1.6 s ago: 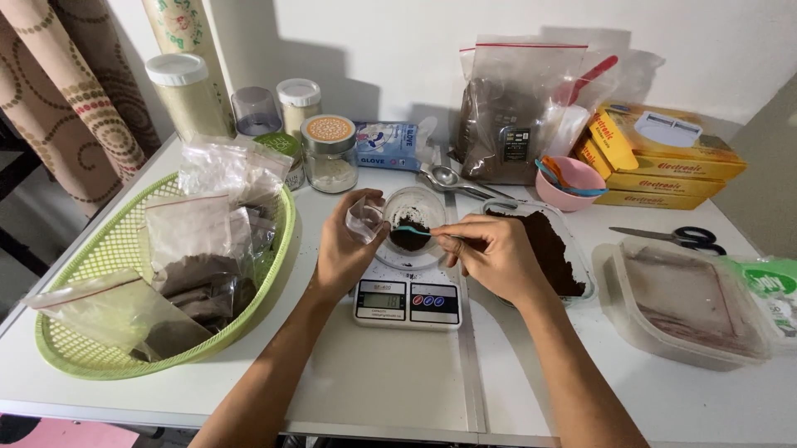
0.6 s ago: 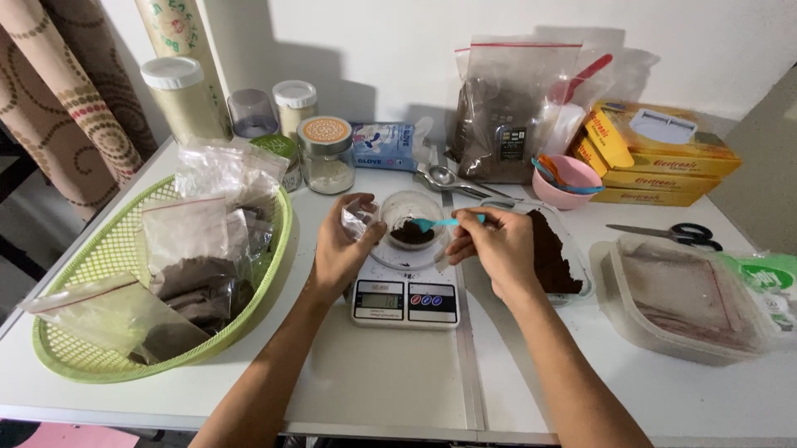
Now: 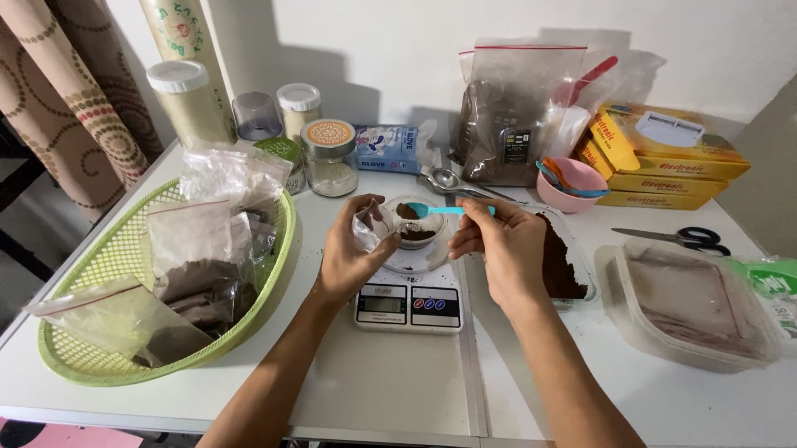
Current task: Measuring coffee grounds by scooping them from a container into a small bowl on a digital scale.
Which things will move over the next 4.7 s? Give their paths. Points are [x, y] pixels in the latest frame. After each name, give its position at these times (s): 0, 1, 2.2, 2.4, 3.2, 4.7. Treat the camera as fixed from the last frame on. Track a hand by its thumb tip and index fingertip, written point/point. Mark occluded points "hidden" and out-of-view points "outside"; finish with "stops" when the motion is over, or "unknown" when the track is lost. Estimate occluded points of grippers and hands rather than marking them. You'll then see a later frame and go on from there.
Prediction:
small teal plastic spoon: [440, 210] [442, 221] [416, 238] [424, 220] [443, 231] [425, 224]
right hand: [464, 200]/[457, 203] [455, 218]/[449, 216] [431, 245]/[424, 240] [438, 230]/[429, 226] [455, 227]/[447, 234] [445, 220]/[435, 219]

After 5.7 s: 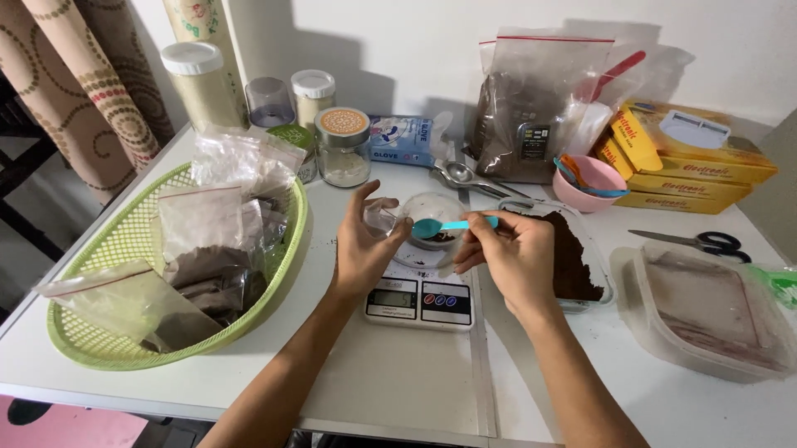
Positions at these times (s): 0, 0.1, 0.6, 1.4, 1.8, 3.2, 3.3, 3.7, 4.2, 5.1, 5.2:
small teal plastic spoon: [447, 225] [446, 228] [441, 217] [438, 224] [448, 222] [434, 215] [435, 213] [429, 227] stops
small clear zip bag: [381, 220] [381, 222] [375, 218] [366, 215] [368, 218] [378, 222] [378, 224] [376, 221] stops
small clear plastic bowl: [433, 223] [433, 223] [427, 215] [417, 204] [419, 207] [430, 216] [430, 216] [427, 212] stops
left hand: [414, 223]/[378, 183] [410, 225]/[382, 185] [399, 217]/[390, 191] [390, 217]/[384, 188] [395, 217]/[389, 191] [403, 219]/[401, 195] [404, 218]/[402, 196] [399, 217]/[396, 193] stops
right hand: [471, 219]/[461, 220] [470, 220]/[458, 221] [461, 221]/[455, 214] [458, 222]/[453, 220] [471, 211]/[461, 215] [454, 229]/[443, 224] [456, 230]/[445, 224] [449, 237]/[441, 232] [438, 247]/[426, 243] [445, 245]/[435, 239] [444, 248]/[433, 242]

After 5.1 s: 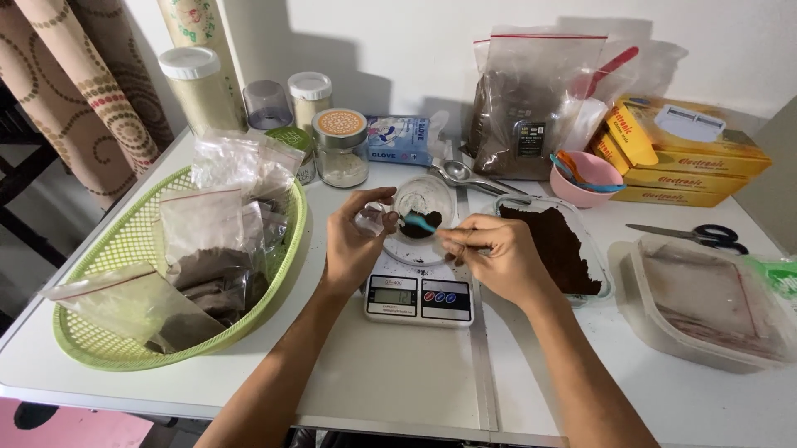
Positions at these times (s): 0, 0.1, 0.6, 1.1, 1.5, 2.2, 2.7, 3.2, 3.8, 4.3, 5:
small teal plastic spoon: [427, 225] [424, 229] [440, 206] [445, 225] [440, 232] [451, 204] [425, 223] [416, 245] [407, 215] [401, 195] [447, 198]
small clear zip bag: [372, 218] [372, 217] [371, 217] [371, 217] [369, 218] [384, 224] [388, 228] [388, 229] [380, 229] [376, 223] [368, 213]
left hand: [396, 212]/[391, 189] [394, 213]/[391, 189] [393, 213]/[392, 189] [397, 210]/[393, 189] [402, 216]/[391, 194] [410, 235]/[377, 173] [419, 242]/[390, 176] [412, 248]/[384, 175] [411, 244]/[393, 190] [405, 232]/[387, 189] [386, 213]/[366, 178]
right hand: [444, 243]/[433, 237] [443, 246]/[432, 240] [457, 225]/[448, 217] [458, 231]/[448, 230] [460, 235]/[450, 232] [478, 209]/[472, 207] [450, 223]/[441, 221] [418, 245]/[405, 242] [426, 203]/[420, 206] [416, 179]/[413, 189] [462, 193]/[455, 193]

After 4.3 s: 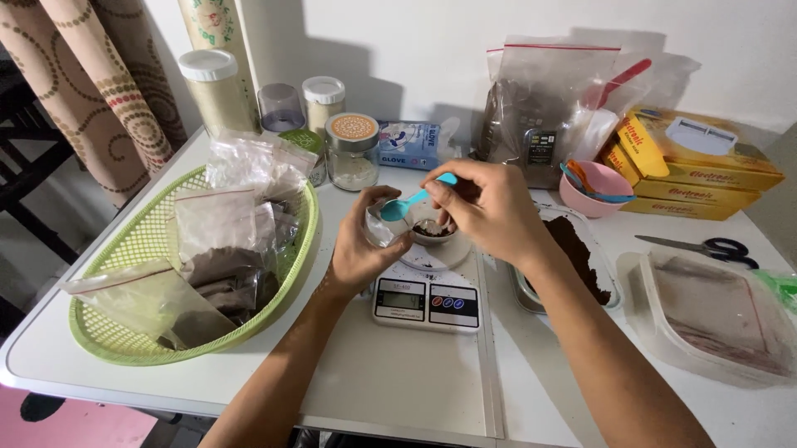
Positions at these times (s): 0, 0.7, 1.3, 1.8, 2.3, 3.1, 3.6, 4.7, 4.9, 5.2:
small teal plastic spoon: [412, 199] [456, 203] [431, 231] [438, 222] [435, 223] [434, 227] [437, 215] [436, 230] [438, 231] [454, 229]
left hand: [414, 236]/[397, 193] [395, 217]/[375, 182] [411, 224]/[389, 199] [407, 223]/[400, 198] [408, 224]/[403, 199] [408, 223]/[404, 199] [405, 219]/[401, 198] [398, 215]/[394, 195] stops
right hand: [428, 183]/[424, 194] [471, 198]/[465, 199] [444, 238]/[435, 231] [458, 237]/[447, 229] [456, 242]/[444, 238] [455, 243]/[442, 240] [456, 235]/[444, 231] [453, 250]/[442, 245] [451, 251]/[440, 245] [467, 232]/[458, 232]

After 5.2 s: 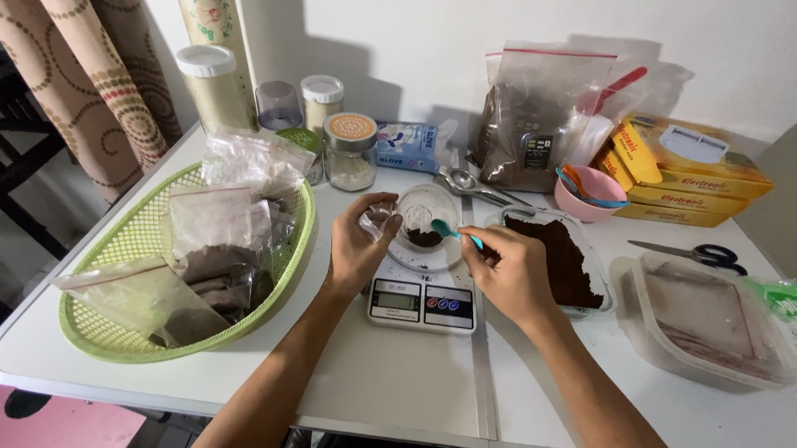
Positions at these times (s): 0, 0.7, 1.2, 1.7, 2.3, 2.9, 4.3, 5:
small teal plastic spoon: [453, 233] [452, 234] [468, 210] [425, 216] [400, 215] [408, 197] [436, 234] [448, 215]
left hand: [399, 216]/[395, 196] [398, 224]/[391, 195] [413, 232]/[385, 183] [421, 239]/[391, 181] [410, 233]/[374, 171] [410, 234]/[385, 177] [408, 232]/[407, 207] [409, 232]/[408, 203]
right hand: [466, 235]/[457, 235] [479, 231]/[470, 232] [500, 208]/[489, 208] [454, 206]/[444, 212] [396, 211]/[388, 217] [418, 195]/[408, 196] [454, 252]/[441, 248] [459, 237]/[449, 228]

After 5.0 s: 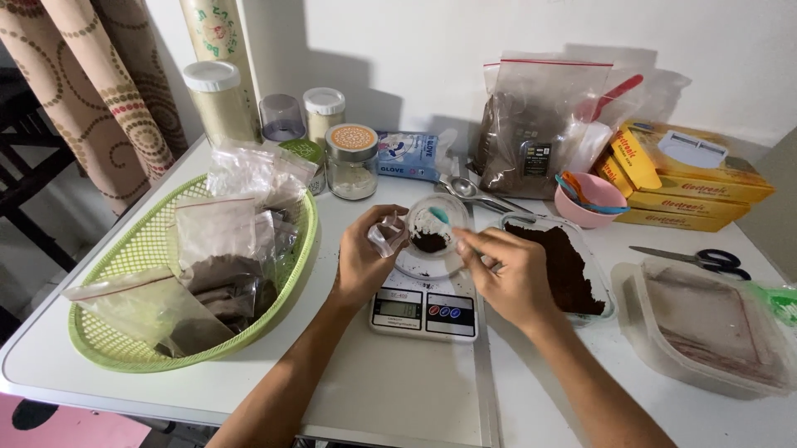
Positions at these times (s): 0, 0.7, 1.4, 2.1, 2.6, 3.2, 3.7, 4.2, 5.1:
small teal plastic spoon: [447, 221] [454, 232] [433, 248] [449, 237] [444, 224] [410, 229] [405, 220] [443, 221] [458, 224]
left hand: [409, 239]/[408, 210] [406, 237]/[401, 209] [407, 230]/[400, 210] [408, 232]/[398, 208] [408, 236]/[393, 200] [413, 237]/[397, 202] [407, 237]/[397, 208] [407, 236]/[406, 214] [409, 243]/[407, 212]
right hand: [458, 243]/[448, 235] [467, 245]/[459, 231] [451, 260]/[443, 248] [467, 249]/[465, 237] [469, 234]/[463, 225] [416, 231]/[408, 225] [424, 227]/[413, 223] [462, 239]/[452, 234] [469, 243]/[465, 240]

